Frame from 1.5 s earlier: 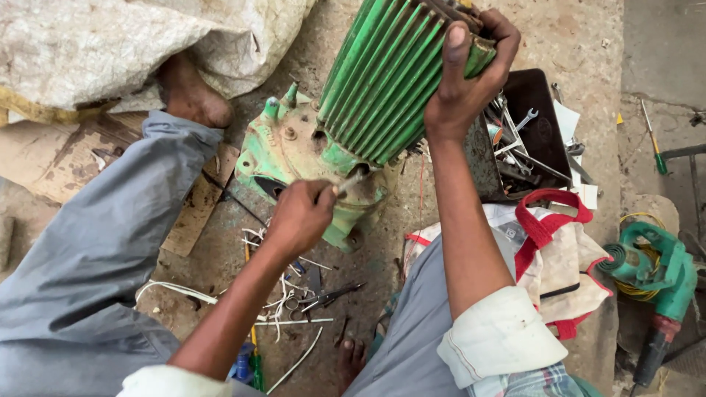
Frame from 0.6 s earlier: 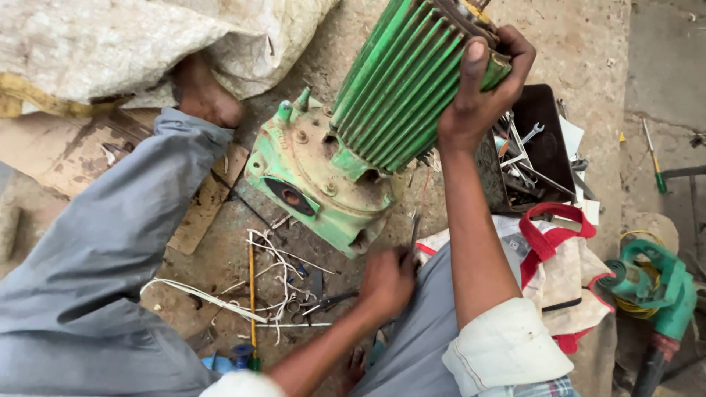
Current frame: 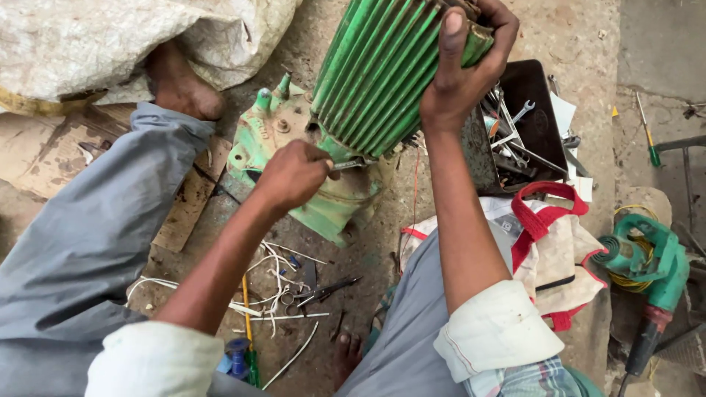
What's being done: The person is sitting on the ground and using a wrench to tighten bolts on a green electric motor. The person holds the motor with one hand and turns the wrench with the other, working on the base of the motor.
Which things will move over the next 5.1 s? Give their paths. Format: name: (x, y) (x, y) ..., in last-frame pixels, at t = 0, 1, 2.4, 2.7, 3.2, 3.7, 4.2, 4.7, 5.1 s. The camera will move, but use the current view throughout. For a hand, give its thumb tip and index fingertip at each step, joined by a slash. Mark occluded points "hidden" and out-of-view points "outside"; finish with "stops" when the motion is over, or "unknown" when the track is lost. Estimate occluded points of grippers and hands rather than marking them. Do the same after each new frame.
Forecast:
small silver wrench: (342, 165) (344, 174) (341, 163) (370, 190) (344, 184) (365, 188) (343, 186) (344, 164) (346, 168)
left hand: (324, 171)/(334, 176) (334, 178)/(335, 189) (332, 160)/(333, 178) (373, 193)/(374, 198) (336, 199)/(337, 200) (366, 193)/(372, 199) (334, 199)/(335, 198) (335, 162)/(336, 180) (412, 216)/(414, 226)

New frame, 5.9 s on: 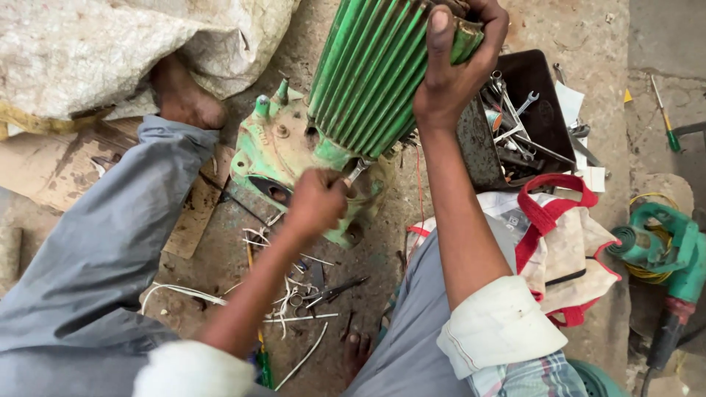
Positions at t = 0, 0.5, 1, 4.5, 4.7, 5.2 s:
small silver wrench: (351, 178) (387, 218) (347, 172) (354, 175) stops
left hand: (341, 181)/(348, 190) (392, 223)/(392, 227) (339, 177)/(347, 187) (353, 174)/(349, 166) (351, 184)/(354, 183) (352, 180)/(362, 180)
right hand: (439, 24)/(462, 6) (443, 22)/(466, 1) (438, 24)/(461, 8) (476, 30)/(496, 14) (463, 36)/(492, 3) (455, 28)/outside

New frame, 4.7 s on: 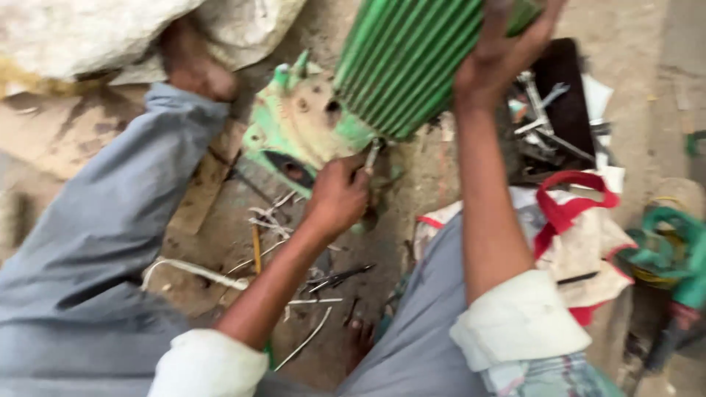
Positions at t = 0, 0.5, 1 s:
left hand: (365, 168)/(366, 167) (366, 164)/(375, 164) (435, 212)/(444, 192)
right hand: (498, 15)/outside (491, 6)/outside outside

